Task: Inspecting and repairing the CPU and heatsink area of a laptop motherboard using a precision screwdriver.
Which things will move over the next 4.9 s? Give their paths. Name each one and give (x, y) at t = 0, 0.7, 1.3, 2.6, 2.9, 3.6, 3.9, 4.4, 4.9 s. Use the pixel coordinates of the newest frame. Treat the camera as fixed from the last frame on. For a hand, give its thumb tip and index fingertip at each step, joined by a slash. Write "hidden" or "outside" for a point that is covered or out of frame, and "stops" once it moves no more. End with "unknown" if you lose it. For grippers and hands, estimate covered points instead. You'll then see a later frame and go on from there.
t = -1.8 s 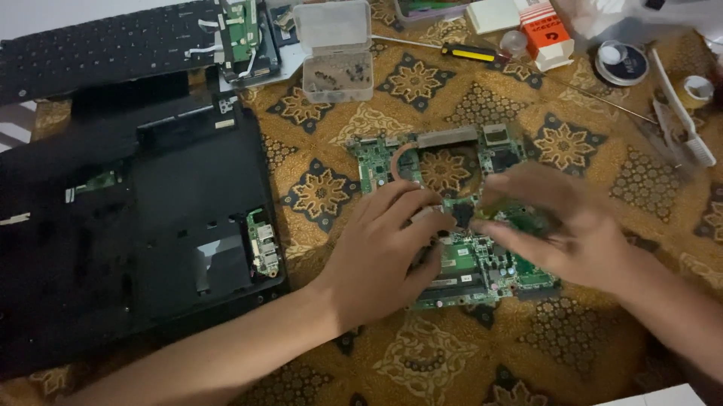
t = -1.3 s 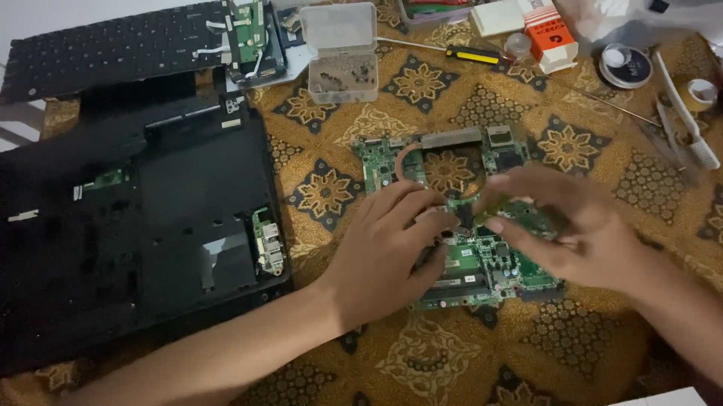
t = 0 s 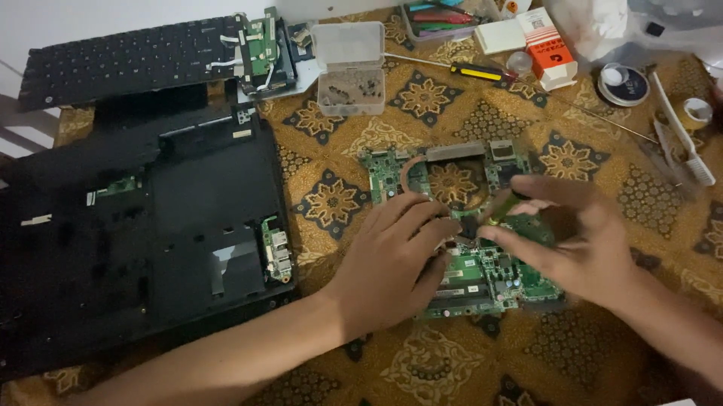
green precision screwdriver: (503, 208) (491, 230) (499, 215) (494, 220) (500, 208) (495, 212) (493, 217) (501, 205) (526, 182)
left hand: (445, 252)/(458, 227) (445, 253)/(458, 228) (442, 250)/(457, 240) (445, 251)/(456, 240) (446, 251)/(457, 240) (444, 251)/(455, 241) (445, 249)/(455, 240) (444, 250)/(455, 241) (449, 251)/(454, 233)
right hand: (490, 242)/(506, 182) (488, 242)/(504, 196) (493, 238)/(499, 190) (485, 251)/(510, 186) (484, 245)/(507, 177) (496, 239)/(505, 178) (496, 235)/(505, 183) (494, 229)/(505, 171) (523, 200)/(520, 190)

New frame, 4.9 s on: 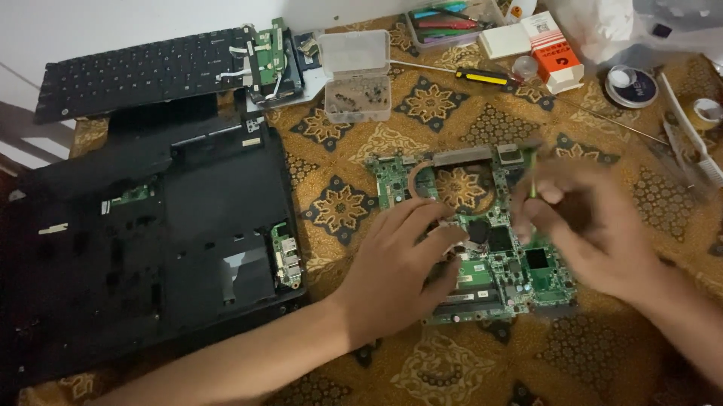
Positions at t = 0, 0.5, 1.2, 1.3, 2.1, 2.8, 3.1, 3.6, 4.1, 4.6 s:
green precision screwdriver: (533, 186) (489, 209) (482, 206) (487, 197) (378, 37) (452, 225) (448, 228) (452, 237) (446, 250) (454, 237)
left hand: (457, 256)/(462, 237) (449, 254)/(460, 247) (451, 254)/(462, 246) (453, 256)/(462, 248) (415, 328)/(408, 255) (427, 324)/(409, 248) stops
right hand: (530, 204)/(527, 194) (485, 258)/(483, 245) (483, 248)/(476, 246) (485, 244)/(478, 241) (371, 74)/(363, 79) (445, 245)/(465, 192) (441, 250)/(457, 199) (424, 253)/(428, 244) (421, 266)/(431, 240) (429, 251)/(440, 249)

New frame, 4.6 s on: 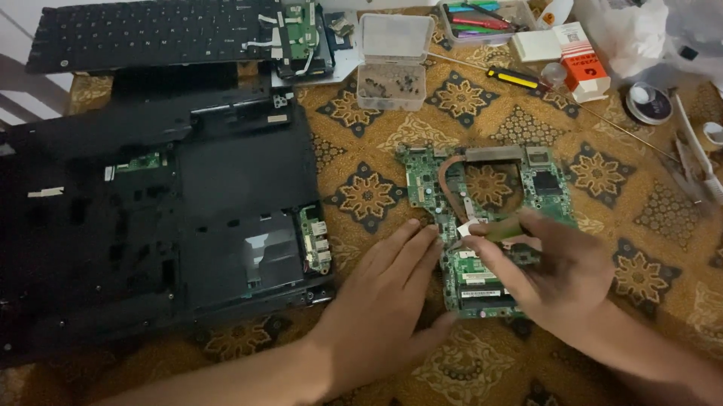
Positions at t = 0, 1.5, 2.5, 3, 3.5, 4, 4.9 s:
green precision screwdriver: (500, 231) (485, 241) hidden hidden hidden hidden hidden
right hand: (474, 244)/(483, 243) (473, 257)/(468, 242) (461, 237)/(514, 245) (482, 262)/(528, 268) (469, 248)/(498, 241) (499, 230)/(498, 249) (470, 238)/(489, 262)

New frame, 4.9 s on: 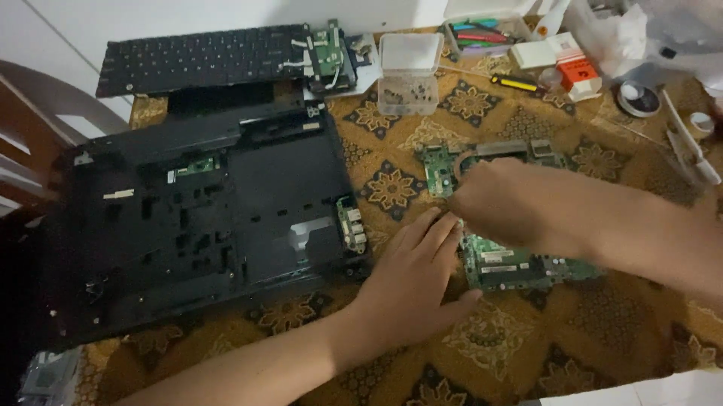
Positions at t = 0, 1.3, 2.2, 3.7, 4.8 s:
green precision screwdriver: hidden (493, 213) (496, 206) (491, 209) (498, 198)
left hand: (481, 295)/(461, 225) (485, 289)/(467, 224) (486, 286)/(465, 217) (485, 291)/(467, 212) (486, 288)/(466, 218)
right hand: (488, 213)/(506, 232) (476, 235)/(480, 193) (490, 224)/(501, 174) (502, 217)/(503, 184) (494, 215)/(502, 171)

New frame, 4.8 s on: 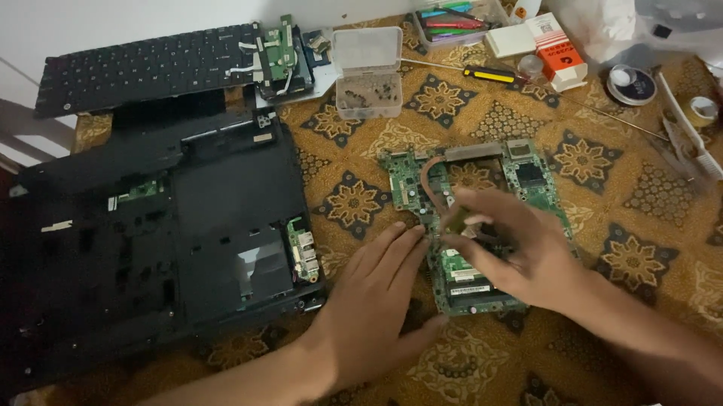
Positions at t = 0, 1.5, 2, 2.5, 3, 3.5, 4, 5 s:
green precision screwdriver: (455, 221) (455, 229) (456, 226) (460, 219) (460, 218) (461, 211) (475, 204) (446, 221)
right hand: (454, 238)/(456, 192) (457, 247)/(458, 199) (450, 251)/(455, 205) (451, 247)/(462, 187) (459, 239)/(458, 191) (459, 236)/(461, 180) (466, 228)/(481, 166) (445, 254)/(439, 241)

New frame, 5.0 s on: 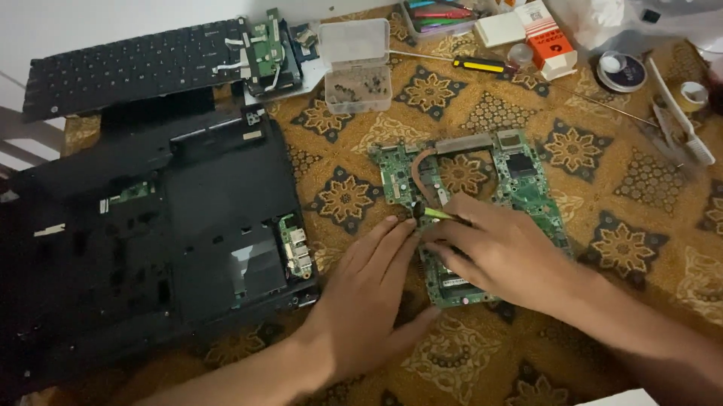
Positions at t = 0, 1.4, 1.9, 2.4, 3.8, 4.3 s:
green precision screwdriver: (437, 213) (352, 35) (447, 140) (432, 152) (472, 107) (477, 119)
heatsink with copper heat pipe: (415, 169) (415, 169) (415, 169) (415, 169) (419, 162) (467, 159)
left hand: (442, 310)/(419, 229) (433, 313)/(420, 236) (433, 315)/(419, 238) (440, 315)/(422, 238) (437, 315)/(420, 238) (438, 300)/(411, 217)
right hand: (436, 246)/(430, 233) (348, 72)/(355, 65) (443, 182)/(444, 177) (422, 191)/(429, 182) (465, 147)/(450, 123) (480, 165)/(462, 162)

